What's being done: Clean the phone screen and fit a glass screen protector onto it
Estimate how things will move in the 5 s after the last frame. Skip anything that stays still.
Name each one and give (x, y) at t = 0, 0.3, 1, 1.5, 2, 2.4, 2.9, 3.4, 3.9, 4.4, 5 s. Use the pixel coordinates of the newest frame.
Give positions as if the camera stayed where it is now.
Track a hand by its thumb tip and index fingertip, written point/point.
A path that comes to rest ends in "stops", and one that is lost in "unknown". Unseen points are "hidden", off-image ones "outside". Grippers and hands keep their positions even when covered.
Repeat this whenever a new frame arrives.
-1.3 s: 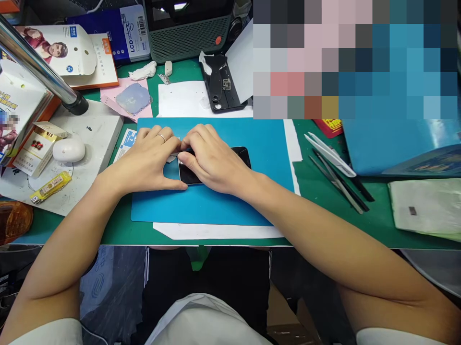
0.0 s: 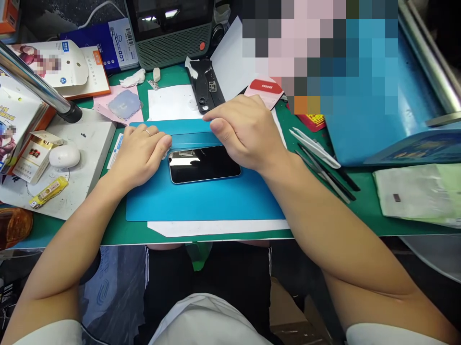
clear glass screen protector: (203, 145) (201, 133) stops
white cleaning wipe: (166, 153) (164, 149) (170, 133) (191, 141) (192, 143) (184, 142) (199, 143) (195, 147) (188, 143) (188, 137) (190, 137)
left hand: (168, 137)/(166, 154) (164, 133)/(164, 148) (165, 135)/(164, 140) (179, 148)/(181, 135) (193, 164)/(196, 129) (178, 140)/(173, 141) (161, 145)/(177, 125) (176, 145)/(175, 149) (172, 136)/(161, 152) (167, 131)/(165, 143) (168, 132)/(166, 139)
right hand: (210, 122)/(200, 129) (211, 111)/(202, 118) (191, 136)/(186, 125) (190, 151)/(191, 156) (202, 145)/(203, 149) (183, 154)/(185, 145) (210, 139)/(188, 146) (203, 139)/(187, 146) (186, 149)/(190, 127) (193, 132)/(193, 137) (199, 128)/(200, 137)

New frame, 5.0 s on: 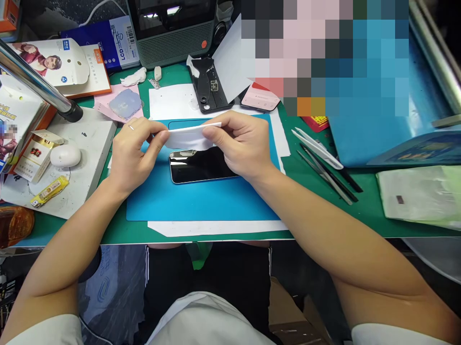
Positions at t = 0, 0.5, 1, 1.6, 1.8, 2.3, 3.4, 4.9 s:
white cleaning wipe: (191, 137) (190, 138) (171, 168) (175, 172) (174, 170) (174, 173) (225, 158) (231, 147)
left hand: (169, 132)/(167, 139) (163, 129)/(162, 145) (164, 132)/(165, 144) (162, 131)/(163, 141) (158, 127)/(164, 126) (158, 126)/(162, 123) (185, 184)/(176, 157) (180, 181)/(175, 157)
right hand: (200, 128)/(201, 137) (202, 133)/(194, 140) (173, 196)/(166, 178) (174, 224)/(168, 178) (169, 217)/(166, 171) (170, 232)/(167, 175) (219, 195)/(209, 152) (246, 156)/(221, 159)

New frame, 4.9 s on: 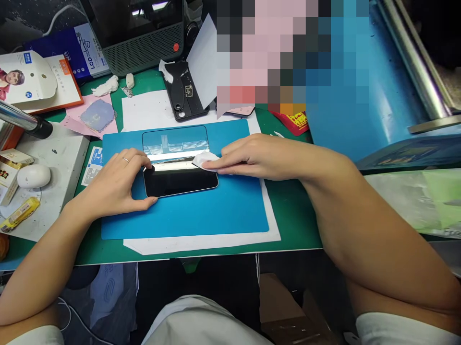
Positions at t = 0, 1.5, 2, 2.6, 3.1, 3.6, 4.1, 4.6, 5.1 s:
white cleaning wipe: (205, 160) (166, 185) (171, 185) (158, 188) (155, 193) (153, 192) (153, 191) (154, 189) (153, 194)
left hand: (156, 197)/(151, 172) (153, 199)/(147, 176) (153, 201)/(148, 177) (151, 201)/(148, 179) (141, 194)/(148, 177) (136, 178)/(149, 174) (135, 185)/(145, 177) (136, 183)/(146, 178) (137, 194)/(147, 179)
right hand: (219, 170)/(197, 172) (180, 213)/(167, 196) (174, 204)/(175, 198) (169, 225)/(161, 201) (166, 226)/(156, 202) (167, 224)/(153, 201) (167, 232)/(152, 200) (169, 232)/(154, 198) (170, 232)/(157, 208)

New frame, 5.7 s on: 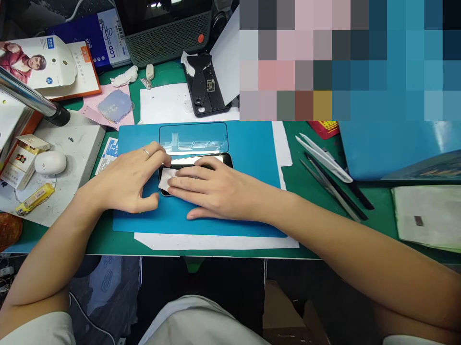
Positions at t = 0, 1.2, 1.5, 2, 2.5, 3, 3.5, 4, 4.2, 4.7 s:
white cleaning wipe: (169, 179) (217, 154) (211, 165) (186, 167) (171, 170) (153, 178) (159, 187) (176, 186) (199, 186) (224, 172)
black smartphone: (197, 173) (194, 178) (193, 181) stops
left hand: (154, 192)/(166, 171) (174, 197)/(166, 165) (172, 198)/(167, 167) (175, 203)/(171, 169) (175, 207)/(175, 164) (147, 156)/(157, 162) (163, 168)/(170, 168) (163, 168)/(172, 168) (163, 168)/(170, 170) (156, 153)/(160, 158)
right hand: (182, 218)/(169, 194) (220, 168)/(214, 171) (218, 179)/(215, 182) (195, 206)/(185, 179) (180, 207)/(167, 174) (150, 213)/(150, 184) (156, 227)/(155, 193) (167, 231)/(171, 197) (188, 230)/(193, 194) (205, 216)/(212, 176)

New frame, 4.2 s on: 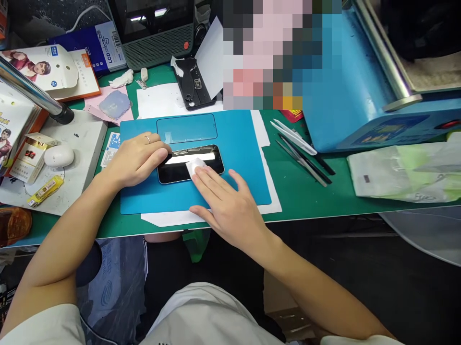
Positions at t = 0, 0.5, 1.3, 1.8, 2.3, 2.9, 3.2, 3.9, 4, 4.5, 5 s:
white cleaning wipe: (195, 167) (215, 153) (164, 149) (156, 171) (196, 169) (208, 150) (192, 143) (160, 150) (160, 153) (169, 166) (225, 167)
left hand: (164, 150)/(169, 158) (157, 139)/(160, 147) (155, 137)/(158, 148) (156, 138)/(157, 150) (156, 140)/(157, 152) (158, 141)/(158, 152) (157, 138)/(160, 148) (156, 138)/(159, 139) (155, 138)/(159, 140) (162, 151)/(163, 145) (157, 155)/(165, 143)
right hand: (189, 205)/(191, 175) (202, 192)/(206, 159) (150, 197)/(158, 157) (151, 222)/(151, 181) (192, 216)/(190, 177) (197, 190)/(201, 155) (173, 189)/(186, 147) (136, 203)/(149, 156) (135, 204)/(148, 160) (151, 215)/(164, 175) (202, 199)/(213, 160)

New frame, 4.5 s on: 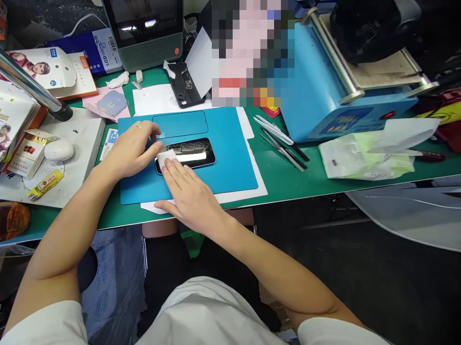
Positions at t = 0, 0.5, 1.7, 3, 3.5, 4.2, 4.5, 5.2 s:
white cleaning wipe: (166, 158) (216, 157) (188, 140) (213, 162) (189, 158) (166, 142) (200, 137) (171, 143)
left hand: (160, 143)/(159, 140) (154, 147)/(161, 138) (146, 137)/(152, 130) (156, 151)/(159, 145) (153, 146)/(159, 143) (149, 146)/(151, 142) stops
right hand: (151, 204)/(161, 167) (197, 187)/(206, 153) (155, 177)/(175, 145) (196, 194)/(203, 158) (168, 203)/(178, 165) (149, 178)/(158, 145) (182, 170)/(189, 142) (138, 184)/(162, 146)

